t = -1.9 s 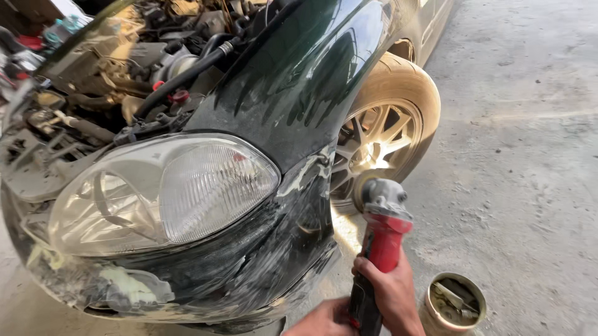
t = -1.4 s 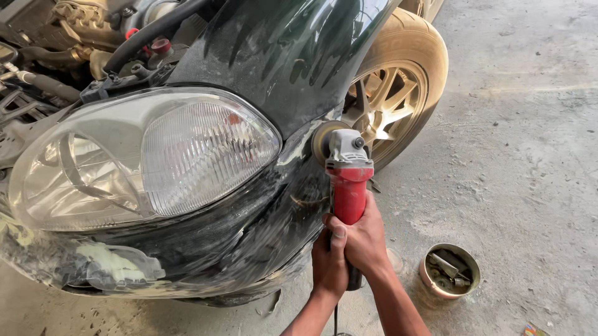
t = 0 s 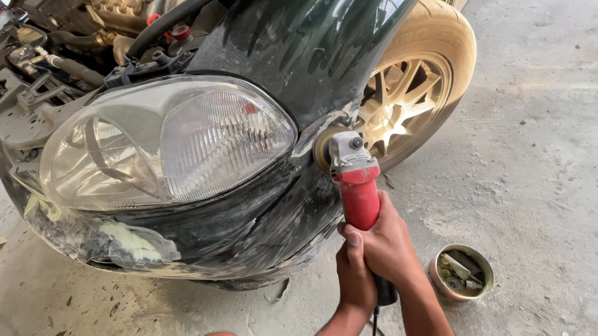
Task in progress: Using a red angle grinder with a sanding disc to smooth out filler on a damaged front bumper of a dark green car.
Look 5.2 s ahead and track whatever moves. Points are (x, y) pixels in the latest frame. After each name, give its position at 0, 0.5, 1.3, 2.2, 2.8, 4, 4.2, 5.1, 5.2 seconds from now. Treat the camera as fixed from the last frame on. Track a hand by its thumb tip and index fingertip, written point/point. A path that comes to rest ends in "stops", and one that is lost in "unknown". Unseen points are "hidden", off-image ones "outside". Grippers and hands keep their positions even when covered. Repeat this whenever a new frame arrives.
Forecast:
red angle grinder with sanding disc: (361, 201) (361, 190) (353, 208) (352, 196) (336, 221) (348, 226) (349, 221) (376, 195) (378, 186)
left hand: (354, 238)/(377, 231) (355, 227)/(383, 220) (347, 247)/(371, 233) (351, 235)/(367, 228) (335, 264)/(349, 245) (345, 270)/(357, 248) (348, 266)/(356, 243) (367, 231)/(368, 226) (369, 223)/(366, 219)
right hand: (344, 233)/(362, 216) (343, 224)/(362, 208) (340, 223)/(346, 220) (342, 209)/(347, 214) (324, 238)/(327, 232) (336, 245)/(340, 237) (334, 242)/(341, 232) (363, 206)/(360, 188) (367, 199)/(365, 179)

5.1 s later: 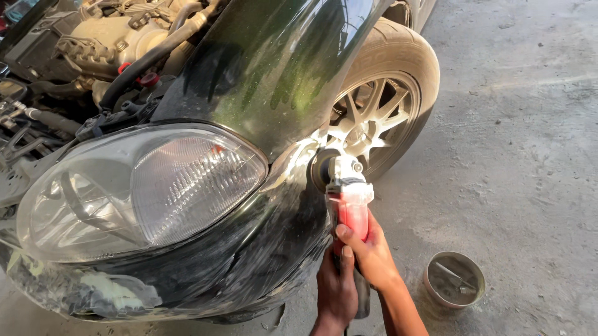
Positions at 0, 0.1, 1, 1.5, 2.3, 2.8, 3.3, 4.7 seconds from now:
red angle grinder with sanding disc: (353, 217) (355, 207) (348, 201) (353, 220) (340, 211) (348, 222) (342, 226) (332, 225)
left hand: (347, 253)/(351, 246) (349, 245)/(348, 240) (352, 239)/(340, 235) (351, 255)/(343, 248) (333, 250)/(338, 228) (343, 260)/(343, 250) (338, 262)/(341, 249) (327, 267)/(331, 252)
right hand: (340, 230)/(338, 211) (344, 223)/(342, 201) (345, 218)/(339, 207) (342, 236)/(341, 212) (322, 231)/(328, 215) (333, 239)/(337, 234) (328, 242)/(334, 231) (317, 246)/(328, 238)

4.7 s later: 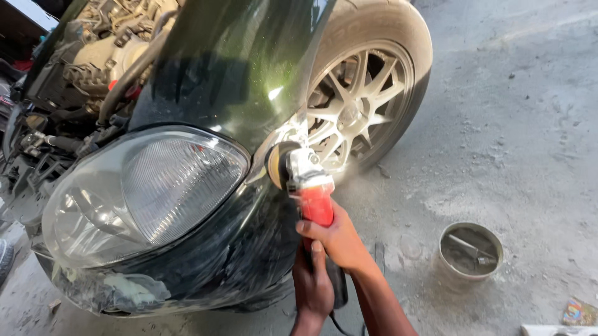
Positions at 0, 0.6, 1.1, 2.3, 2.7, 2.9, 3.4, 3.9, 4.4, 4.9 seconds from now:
red angle grinder with sanding disc: (317, 207) (322, 191) (320, 190) outside outside outside outside outside outside outside
left hand: (316, 249)/(322, 234) (317, 229)/(329, 211) (322, 236)/(327, 223) outside outside outside outside outside outside outside
right hand: (302, 230)/(313, 221) (304, 212)/(312, 202) (308, 218)/(315, 208) outside outside outside outside outside outside outside

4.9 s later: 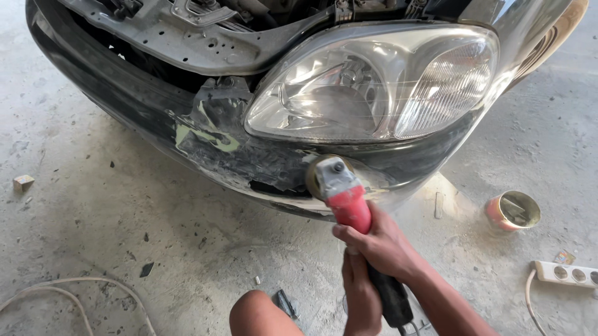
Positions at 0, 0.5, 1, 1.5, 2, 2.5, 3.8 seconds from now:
red angle grinder with sanding disc: (351, 214) (372, 218) (408, 231) (391, 256) (358, 262) (362, 265) (408, 279)
left hand: (354, 253)/(367, 238) (375, 258)/(385, 247) (403, 267)/(409, 263) (382, 281)/(386, 266) (358, 288)/(365, 280) (359, 286)/(363, 275) (395, 303)/(396, 297)
right hand: (337, 235)/(349, 228) (360, 237)/(367, 228) (391, 244)/(399, 240) (374, 266)/(386, 260) (345, 278)/(358, 262) (350, 279)/(364, 264) (402, 286)/(404, 276)

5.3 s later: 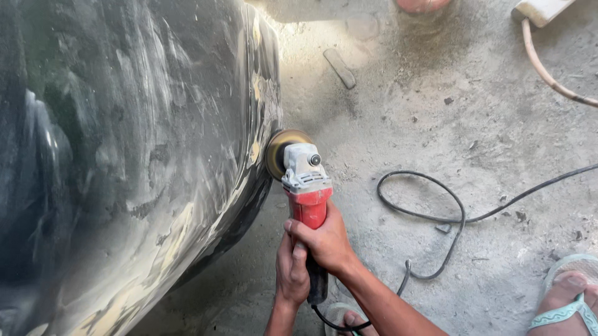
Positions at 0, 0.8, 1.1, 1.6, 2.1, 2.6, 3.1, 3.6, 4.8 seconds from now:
red angle grinder with sanding disc: (308, 207) (305, 216) (302, 222) (310, 215) (312, 189) (315, 177) (315, 159) (313, 168) (314, 113)
left hand: (301, 241)/(311, 226) (301, 255)/(308, 236) (298, 262)/(306, 242) (302, 254)/(322, 243) (306, 226)/(322, 211) (310, 214)/(322, 203) (316, 194)/(325, 199) (316, 206)/(321, 207) (317, 147)/(314, 157)
right hand: (290, 227)/(303, 214) (288, 238)/(302, 225) (284, 246)/(298, 227) (290, 240)/(305, 224) (294, 211)/(306, 196) (298, 199)/(312, 190) (291, 183)/(305, 176) (295, 195)/(307, 188) (291, 137)/(301, 136)

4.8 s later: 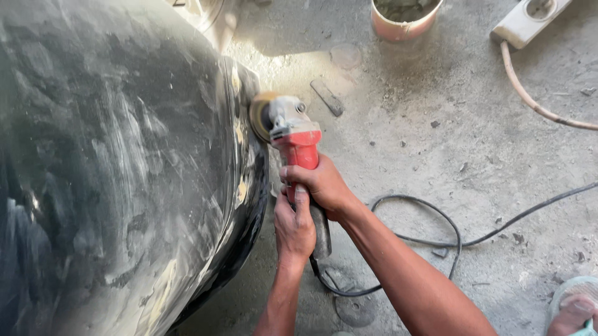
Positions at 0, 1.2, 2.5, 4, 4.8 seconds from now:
red angle grinder with sanding disc: (298, 154) (311, 180) (310, 230) (281, 300) (293, 284)
left hand: (301, 187)/(303, 193) (317, 215)/(311, 217) (321, 264)/(304, 266) outside/(260, 335) (292, 334)/(286, 310)
right hand: (275, 179)/(287, 176) (300, 199)/(304, 202) (303, 246)/(297, 247) (286, 310)/(264, 306) (279, 315)/(289, 312)

